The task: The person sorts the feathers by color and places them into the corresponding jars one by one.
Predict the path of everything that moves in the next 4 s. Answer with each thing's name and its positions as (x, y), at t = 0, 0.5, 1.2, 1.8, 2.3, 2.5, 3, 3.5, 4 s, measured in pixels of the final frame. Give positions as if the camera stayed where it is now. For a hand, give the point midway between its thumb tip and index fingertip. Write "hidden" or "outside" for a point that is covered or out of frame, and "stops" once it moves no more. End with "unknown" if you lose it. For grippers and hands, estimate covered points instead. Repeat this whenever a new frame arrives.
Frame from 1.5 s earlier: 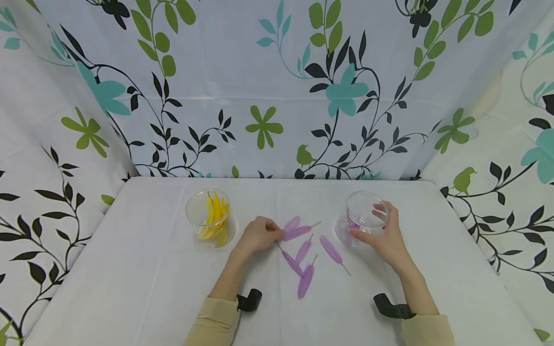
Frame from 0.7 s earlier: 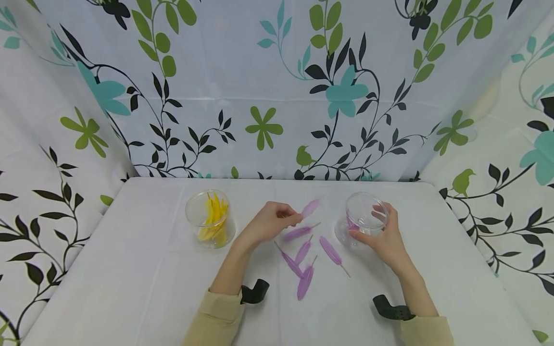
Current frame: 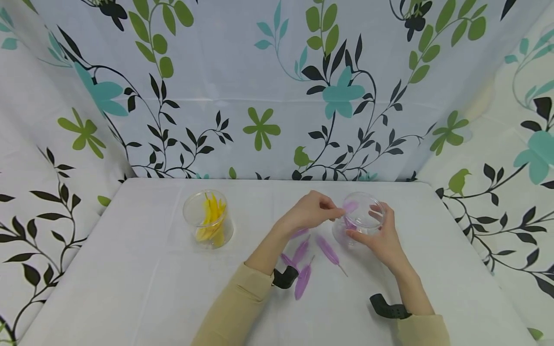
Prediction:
purple feather: (300, 233) (300, 233) (300, 233) (300, 233) (296, 232) (297, 232) (297, 229) (307, 204) (335, 194)
left hand: (336, 216) (343, 216) (301, 216) (279, 226) (277, 239) (278, 241) (283, 233) (294, 213) (318, 204)

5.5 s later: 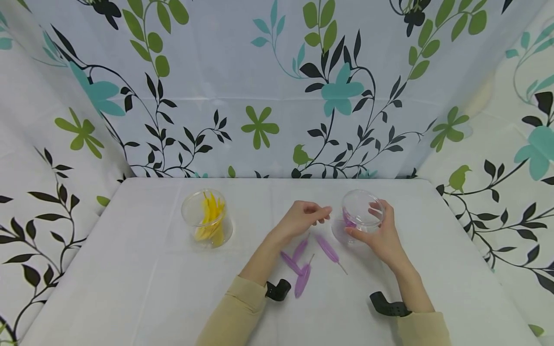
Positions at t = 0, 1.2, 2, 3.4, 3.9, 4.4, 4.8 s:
purple feather: (290, 262) (289, 261) (298, 237) (360, 210) hidden hidden hidden
left hand: (324, 214) (271, 242) (275, 242) (338, 208) (341, 208) (318, 216) (302, 230)

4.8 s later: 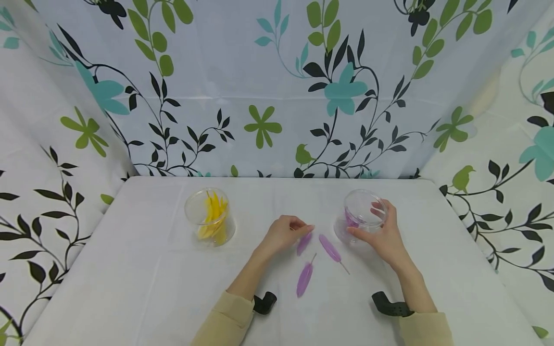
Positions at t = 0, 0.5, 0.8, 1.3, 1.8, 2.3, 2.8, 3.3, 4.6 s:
purple feather: (304, 242) (306, 240) (307, 239) (311, 229) (325, 209) (347, 202) (359, 208) hidden hidden
left hand: (305, 229) (298, 246) (296, 246) (302, 237) (317, 219) (334, 211) (347, 215) (347, 216) (296, 269)

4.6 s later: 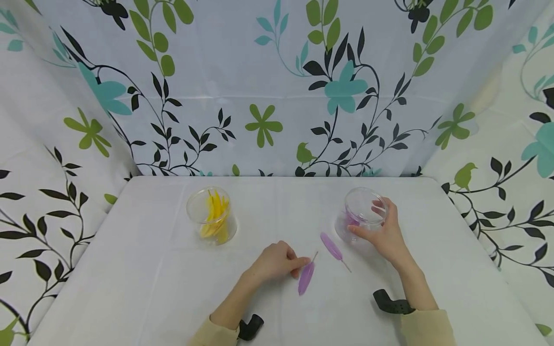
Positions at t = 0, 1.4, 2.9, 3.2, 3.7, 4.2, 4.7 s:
purple feather: (306, 277) (316, 241) (366, 209) stops
left hand: (298, 267) (309, 245) (354, 211) (354, 210) (353, 212) (330, 211) (318, 232)

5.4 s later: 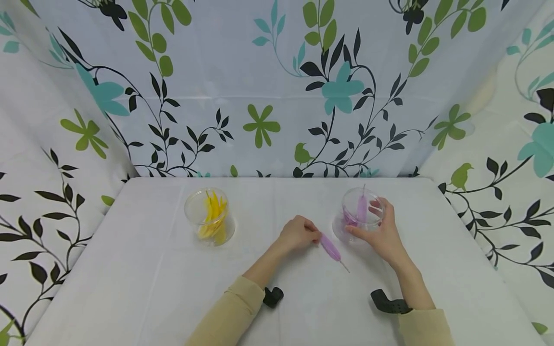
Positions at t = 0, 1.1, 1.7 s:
purple feather: (331, 248) (343, 193) (355, 207)
left hand: (315, 235) (325, 184) (340, 198)

